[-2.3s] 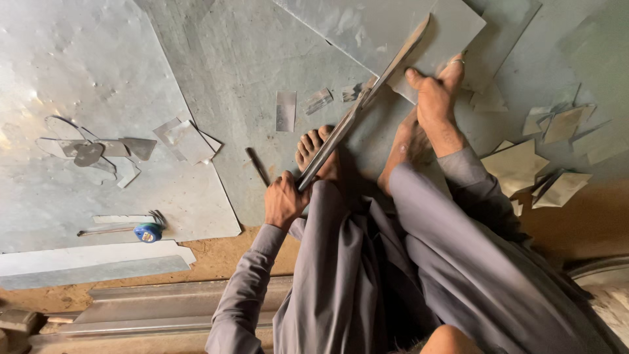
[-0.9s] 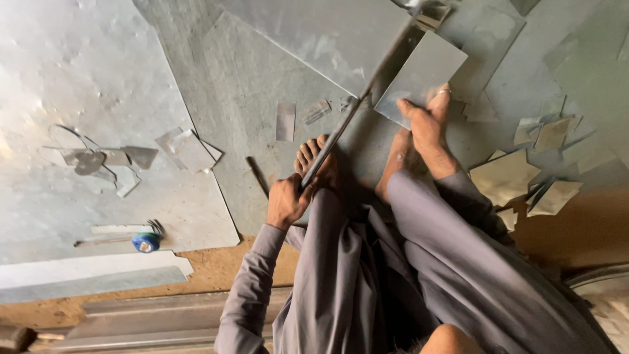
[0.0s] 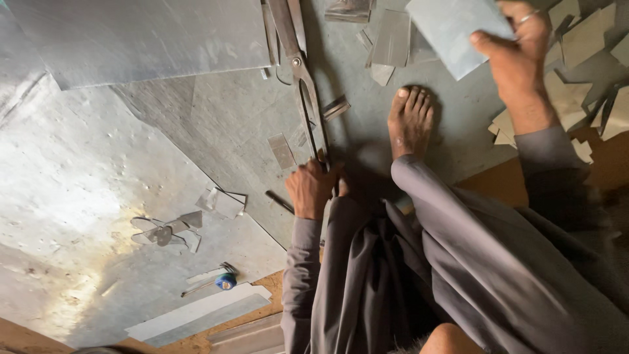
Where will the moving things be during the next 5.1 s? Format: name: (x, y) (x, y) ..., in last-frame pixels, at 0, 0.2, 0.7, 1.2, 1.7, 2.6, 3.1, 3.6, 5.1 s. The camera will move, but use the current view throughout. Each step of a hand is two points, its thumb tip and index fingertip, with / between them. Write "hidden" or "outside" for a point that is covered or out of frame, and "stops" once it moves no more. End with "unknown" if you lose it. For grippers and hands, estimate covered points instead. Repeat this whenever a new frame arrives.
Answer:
large metal shears: (298, 65) (291, 77) (291, 77) (291, 77) (291, 77) (291, 77) (291, 77) (294, 122) (328, 114)
small square metal template: (391, 37) (391, 37) (385, 29) (289, 149) (315, 127) (324, 120) (325, 119) (356, 77) (374, 67)
rectangular sheet metal piece: (460, 29) (473, 23) (465, 22) (402, 64) (296, 127) (308, 124) (310, 123) (335, 79) (356, 65)
left hand: (342, 166)/(318, 177) (367, 99)/(352, 101) (383, 44)/(362, 34) (288, 161)/(282, 154) (314, 136)/(302, 133) (335, 141)/(320, 114) (336, 141)/(320, 114) (326, 190)/(313, 179) (328, 209)/(323, 196)
right hand: (476, 38)/(482, 15) (488, 28)/(503, 0) (494, 37)/(513, 15) (454, 56)/(458, 56) (334, 113)/(336, 91) (347, 117)/(335, 99) (342, 123)/(337, 105) (359, 88)/(384, 80) (368, 80)/(372, 61)

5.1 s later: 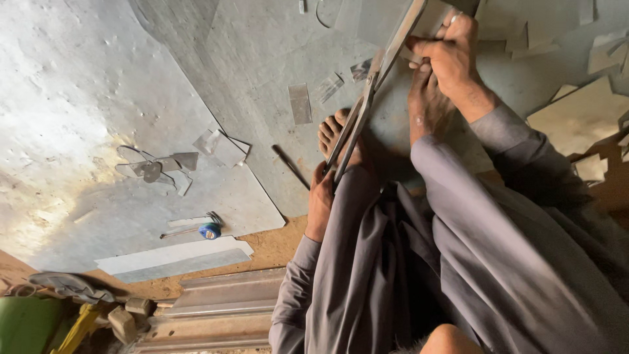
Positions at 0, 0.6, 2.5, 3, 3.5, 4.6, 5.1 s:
large metal shears: (374, 75) (373, 72) (336, 84) (336, 84) (336, 84) (336, 84) (380, 58)
small square metal template: (428, 29) (426, 30) (306, 101) (288, 100) (382, 80) (381, 83) (427, 43)
rectangular sheet metal piece: (403, 24) (400, 25) hidden (270, 65) stops
square sheet metal piece: hidden hidden (355, 6) (358, 17) (372, 68) (363, 75) (398, 41)
left hand: (341, 183)/(337, 168) (332, 176)/(336, 167) (304, 108)/(298, 118) (284, 114)/(283, 109) (379, 91)/(362, 85) (391, 108)/(382, 78) (333, 160)/(334, 136)
right hand: (416, 44)/(426, 22) (413, 43)/(425, 25) (341, 83)/(349, 64) (377, 33)/(392, 11) (404, 70)/(406, 57) (400, 84)/(397, 63) (431, 54)/(436, 43)

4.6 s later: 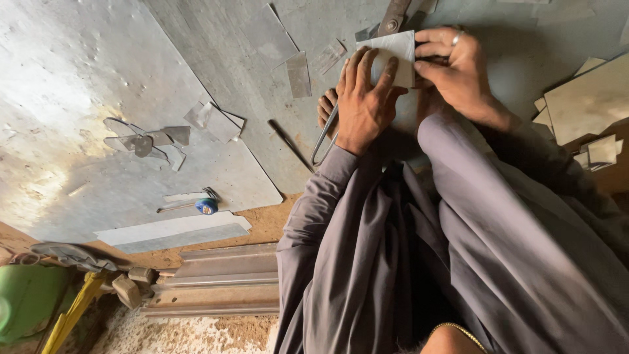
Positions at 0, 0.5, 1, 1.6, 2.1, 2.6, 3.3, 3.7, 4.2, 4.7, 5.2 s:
large metal shears: (392, 24) (388, 35) (376, 52) (382, 52) (377, 54) (376, 52) (384, 42) (384, 37) (390, 26) stops
small square metal template: (393, 61) (448, 14) outside outside outside (439, 1) outside (429, 37) (302, 74) (265, 86) (308, 83)
square sheet metal piece: (374, 51) (416, 11) hidden hidden hidden hidden hidden (397, 60) (326, 51) (257, 43) (257, 43)
left hand: (402, 89)/(395, 56) (337, 145)/(339, 119) (325, 175)/(330, 156) (331, 184)/(339, 161) (335, 187)/(343, 165) (339, 166)/(322, 152) (336, 154)/(317, 154) (347, 143)/(323, 146) (297, 83)/(292, 96) (260, 92)/(262, 109) (302, 97)/(299, 106)
right hand: (415, 62)/(412, 38) (452, 28)/(459, 14) outside (437, 8)/(446, 3) (435, 10)/(447, 9) (431, 13)/(443, 7) (438, 6)/(466, 8) (436, 49)/(436, 43) (445, 44)/(454, 22) outside (509, 2)/outside

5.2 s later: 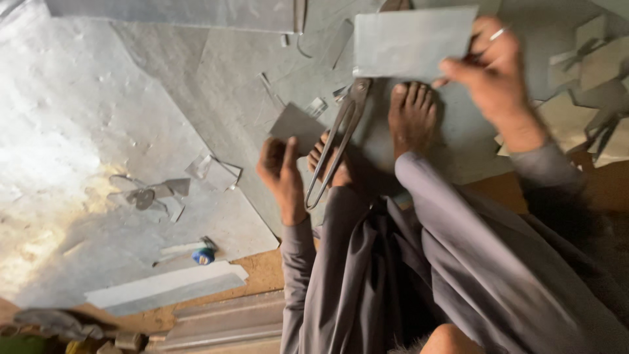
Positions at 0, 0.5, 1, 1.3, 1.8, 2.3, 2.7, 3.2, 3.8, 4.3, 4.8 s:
large metal shears: (360, 87) (360, 87) (360, 87) (360, 87) (360, 87) (360, 87) (348, 103) (349, 112) (355, 100) (356, 100) (366, 94)
small square metal template: (297, 128) (358, 108) (361, 105) (362, 104) (362, 102) (369, 101) (399, 67) (423, 24) (411, 55) stops
rectangular sheet metal piece: (413, 44) (336, 102) (337, 105) (337, 105) (337, 104) (342, 103) (370, 65) (410, 21) (378, 43) (378, 47) (383, 42)
left hand: (292, 140)/(290, 148) (357, 112)/(339, 99) (373, 128)/(359, 100) (374, 127)/(360, 100) (373, 124)/(362, 99) (371, 124)/(364, 98) (338, 171)/(332, 144) (312, 209)/(313, 195) (316, 210)/(320, 189) (325, 195)/(308, 183) (322, 180)/(305, 185)
right hand: (446, 60)/(454, 46) (384, 106)/(384, 89) (384, 106)/(376, 83) (385, 106)/(376, 83) (385, 104)/(378, 82) (391, 105)/(392, 99) (398, 76)/(418, 71) (432, 17)/(436, 10) (399, 64)/(412, 52) (394, 68)/(408, 59) (395, 66)/(413, 62)

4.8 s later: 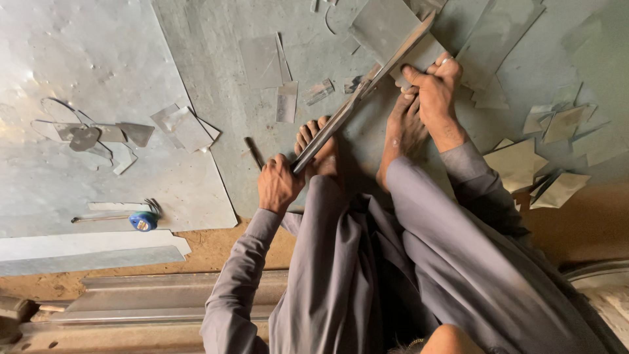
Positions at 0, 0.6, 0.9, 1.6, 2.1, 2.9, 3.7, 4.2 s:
large metal shears: (362, 90) (356, 87) (372, 68) stops
small square metal template: (420, 61) (413, 70) (320, 115) (241, 90) (359, 102) (371, 86) stops
rectangular sheet metal piece: (398, 41) hidden hidden (258, 60) stops
square sheet metal piece: hidden (362, 15) (362, 15) (364, 26) (366, 79) (364, 70) stops
left hand: (302, 166)/(283, 168) (309, 168)/(285, 167) (312, 114)/(300, 113) (235, 93)/(229, 92) (349, 104)/(342, 86) (368, 111)/(367, 80) stops
right hand: (406, 67)/(424, 68) (402, 85)/(409, 72) (330, 123)/(332, 102) (378, 42)/(397, 19) (378, 86)/(389, 76) (388, 88)/(392, 71) (386, 89)/(389, 75) (386, 93)/(378, 81)

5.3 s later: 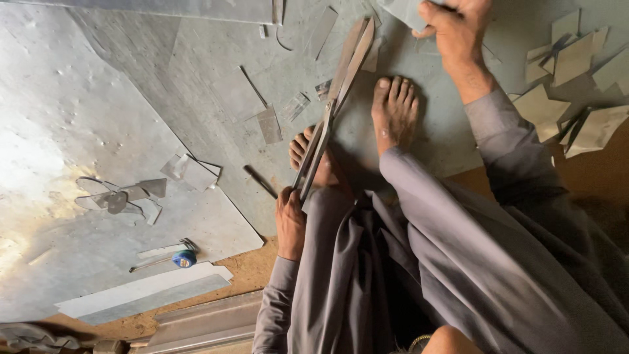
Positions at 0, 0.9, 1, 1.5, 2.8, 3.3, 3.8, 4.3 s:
large metal shears: (331, 106) (331, 98) (328, 99) (326, 97) (300, 81) stops
small square metal template: (411, 12) (386, 54) (382, 54) (380, 53) (217, 112) (245, 123) (246, 129) (339, 95)
square sheet metal piece: (393, 7) (364, 42) (362, 42) (361, 40) (233, 97) (230, 85) stops
rectangular sheet metal piece: (428, 26) (428, 26) (428, 26) (428, 26) (428, 26) (441, 6) (379, 45) (314, 86)
left hand: (298, 205)/(299, 189) (304, 200)/(301, 175) (311, 192)/(297, 173) (307, 175)/(291, 180) (213, 120)/(211, 134) (237, 125)/(238, 137) (240, 134)/(240, 143) (332, 101)/(321, 90)
right hand: (421, 4)/(421, 2) (379, 62)/(385, 53) (378, 63)/(385, 54) (375, 63)/(389, 57) (422, 18)/outside (449, 6)/outside unknown

